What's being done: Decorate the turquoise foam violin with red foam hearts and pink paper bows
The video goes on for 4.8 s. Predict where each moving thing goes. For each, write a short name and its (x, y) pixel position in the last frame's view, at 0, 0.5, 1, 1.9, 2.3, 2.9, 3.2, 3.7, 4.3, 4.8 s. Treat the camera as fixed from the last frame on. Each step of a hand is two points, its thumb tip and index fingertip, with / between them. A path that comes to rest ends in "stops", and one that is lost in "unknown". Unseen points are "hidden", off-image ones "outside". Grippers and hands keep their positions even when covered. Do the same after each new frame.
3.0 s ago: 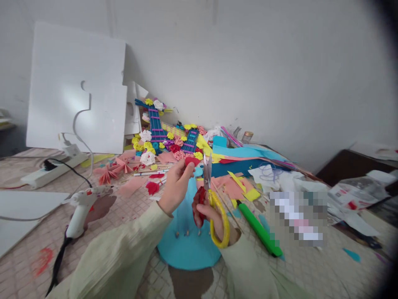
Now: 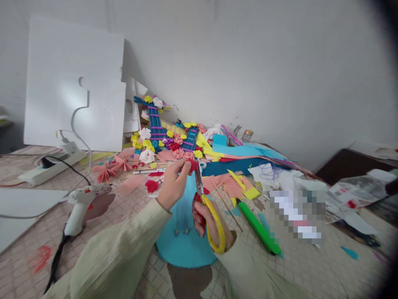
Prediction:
scissors with red and yellow handles: (203, 199) (202, 199) (202, 199) (200, 199) (199, 200) (199, 200) (199, 197) (246, 189) (267, 195) (275, 225)
red foam heart: (192, 166) (191, 165) (190, 164) (188, 164) (188, 164) (187, 163) (185, 162) (183, 164) (191, 168) (200, 171)
left hand: (190, 162)/(191, 174) (189, 162)/(190, 173) (188, 161)/(187, 173) (187, 160)/(186, 171) (186, 159)/(185, 171) (185, 157)/(184, 169) (184, 157)/(183, 169) (186, 158)/(185, 169) (193, 161)/(195, 169) (204, 167)/(207, 173)

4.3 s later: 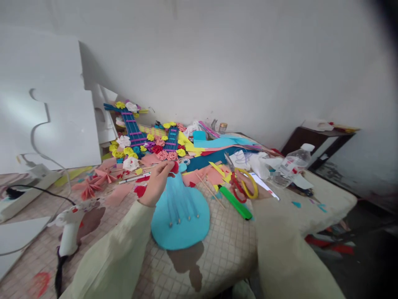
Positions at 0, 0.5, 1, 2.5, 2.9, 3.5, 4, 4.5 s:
scissors with red and yellow handles: (238, 178) (248, 199) stops
red foam heart: (175, 168) (182, 169) (194, 193) (142, 204) stops
left hand: (174, 163)/(177, 169) (183, 167)/(187, 171) (194, 190)/(200, 195) (206, 259)/(204, 249) (193, 181)/(192, 177) (192, 177)/(192, 182) (194, 175)/(191, 185) (197, 178)/(196, 186)
right hand: (237, 170)/(231, 185) (245, 198)/(250, 198) (200, 196)/(202, 205) (194, 187)/(190, 188) (195, 178)/(191, 178) (196, 180)/(194, 183) (201, 180)/(197, 174) (200, 177)/(200, 180)

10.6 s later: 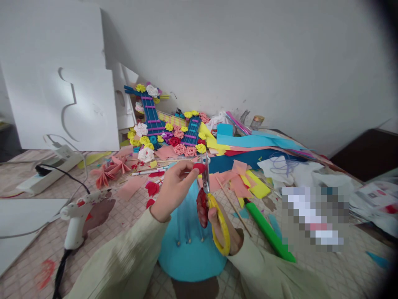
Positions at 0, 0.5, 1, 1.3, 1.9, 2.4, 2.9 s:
left hand: (199, 169)/(199, 174) (197, 168)/(197, 173) (195, 167)/(195, 172) (194, 167)/(194, 172) (193, 165)/(194, 170) (191, 165)/(192, 170) (189, 164)/(191, 170)

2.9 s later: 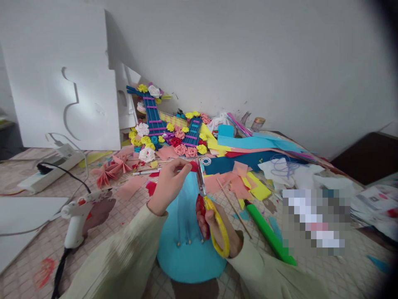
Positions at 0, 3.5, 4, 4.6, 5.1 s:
scissors with red and yellow handles: (206, 203) (213, 160) (238, 177) (241, 187) (242, 187)
small red foam piece: (194, 167) (194, 167) (209, 179) (216, 187) (219, 190)
left hand: (190, 165)/(192, 170) (190, 168)/(192, 176) (208, 176)/(207, 186) (222, 192)/(212, 192) (221, 191)/(218, 198)
right hand: (210, 211)/(200, 217) (212, 152)/(202, 162) (221, 181)/(226, 180) (220, 196)/(224, 186) (221, 194)/(224, 190)

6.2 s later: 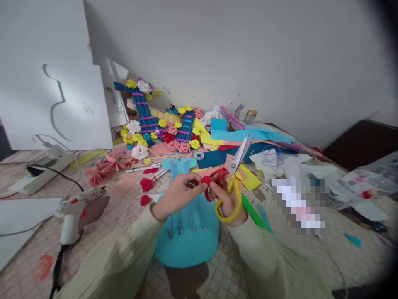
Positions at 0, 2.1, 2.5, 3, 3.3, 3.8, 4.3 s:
scissors with red and yellow handles: (230, 180) (202, 197) stops
small red foam piece: (206, 181) (191, 168) (190, 168) (190, 167) (189, 167) stops
left hand: (209, 184)/(205, 190) (189, 167)/(192, 172) (189, 166)/(190, 171) (188, 165)/(189, 171) (187, 165)/(188, 171) (186, 164)/(187, 169) (185, 163)/(186, 168)
right hand: (211, 183)/(215, 183) (191, 202)/(194, 205) (190, 202)/(195, 206) (191, 202)/(195, 207) (191, 202)/(194, 208) stops

